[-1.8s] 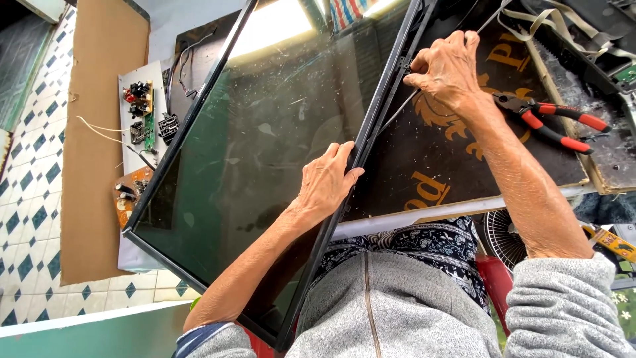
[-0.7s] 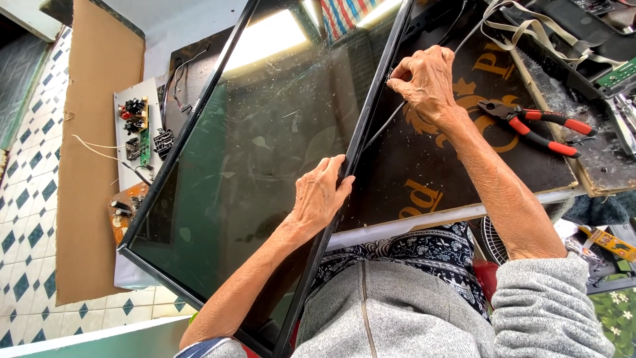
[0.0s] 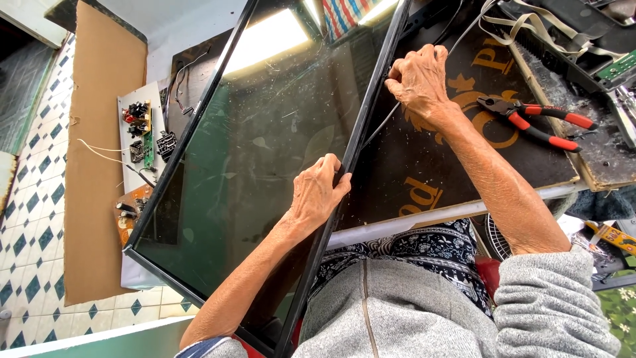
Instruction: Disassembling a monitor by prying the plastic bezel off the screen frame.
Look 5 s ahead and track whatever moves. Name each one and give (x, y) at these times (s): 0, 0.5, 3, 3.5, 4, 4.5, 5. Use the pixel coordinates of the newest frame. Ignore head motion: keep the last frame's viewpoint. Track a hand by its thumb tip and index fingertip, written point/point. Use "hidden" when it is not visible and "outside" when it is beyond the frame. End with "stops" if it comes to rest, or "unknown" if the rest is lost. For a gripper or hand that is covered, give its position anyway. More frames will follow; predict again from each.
black-framed monitor screen: (273, 159) (274, 158) (269, 163) (261, 164) (270, 164) (277, 143) (275, 142)
left hand: (346, 175)/(333, 175) (343, 173)/(333, 175) (344, 175)/(333, 170) (338, 174)/(327, 172) (340, 175)/(331, 165) (372, 102)/(369, 78) (386, 73)/(387, 43)

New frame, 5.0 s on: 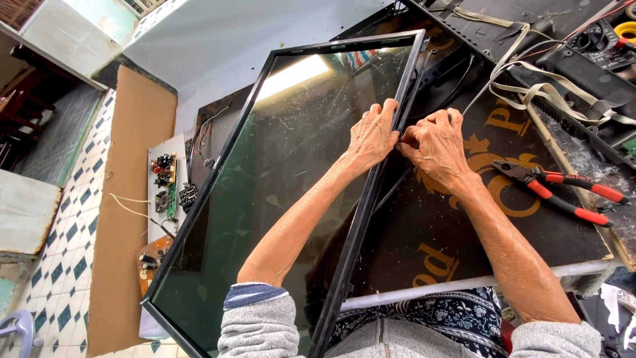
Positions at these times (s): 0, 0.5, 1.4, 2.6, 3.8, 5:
black-framed monitor screen: (285, 204) (286, 205) (286, 204) (285, 203) (293, 195) (300, 189)
left hand: (395, 136)/(394, 109) (393, 130)/(402, 103) (394, 125)/(398, 111) (407, 107)/(408, 83) stops

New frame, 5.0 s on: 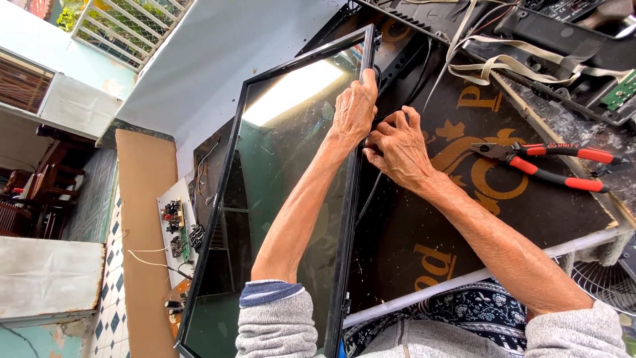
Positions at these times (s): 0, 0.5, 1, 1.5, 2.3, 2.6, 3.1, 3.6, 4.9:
left hand: (369, 103)/(368, 83) (365, 104)/(368, 87) (363, 105)/(367, 87) (361, 100)/(355, 82) (361, 106)/(356, 88) (361, 104)/(356, 89) (360, 103)/(360, 88) (361, 105)/(359, 90) (369, 103)/(361, 84)

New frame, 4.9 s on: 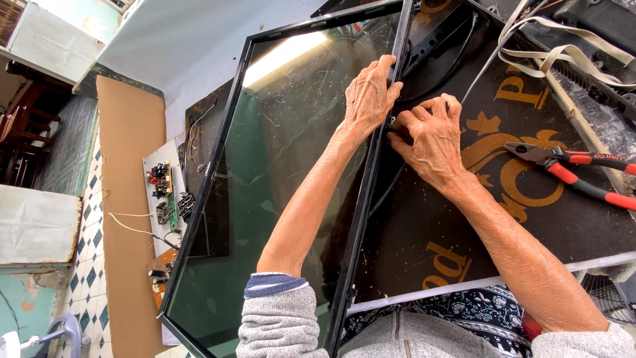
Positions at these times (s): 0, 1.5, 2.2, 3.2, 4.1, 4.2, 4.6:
black-framed monitor screen: (282, 186) (279, 189) (278, 194) (263, 261) (247, 281) stops
left hand: (399, 84)/(393, 60) (400, 86)/(388, 79) (374, 109)/(369, 86) outside outside outside outside
right hand: (391, 133)/(400, 130) (443, 45)/(426, 10) (421, 63)/(415, 61) (354, 303)/(359, 308) (352, 292)/(359, 297) (353, 290)/(359, 293) (348, 294)/(357, 290)

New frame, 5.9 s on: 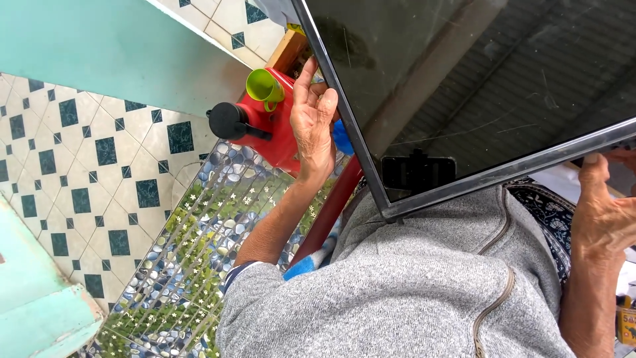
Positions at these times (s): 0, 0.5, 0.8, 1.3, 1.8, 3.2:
black-framed monitor screen: (507, 35) outside outside outside outside outside
left hand: (332, 94)/(312, 63) (330, 86)/(313, 56) (328, 84)/(321, 56) (330, 85)/(323, 57) (324, 57)/(316, 24) (350, 89)/(339, 63)
right hand: (594, 155)/(613, 162) outside/(634, 139) outside outside outside outside

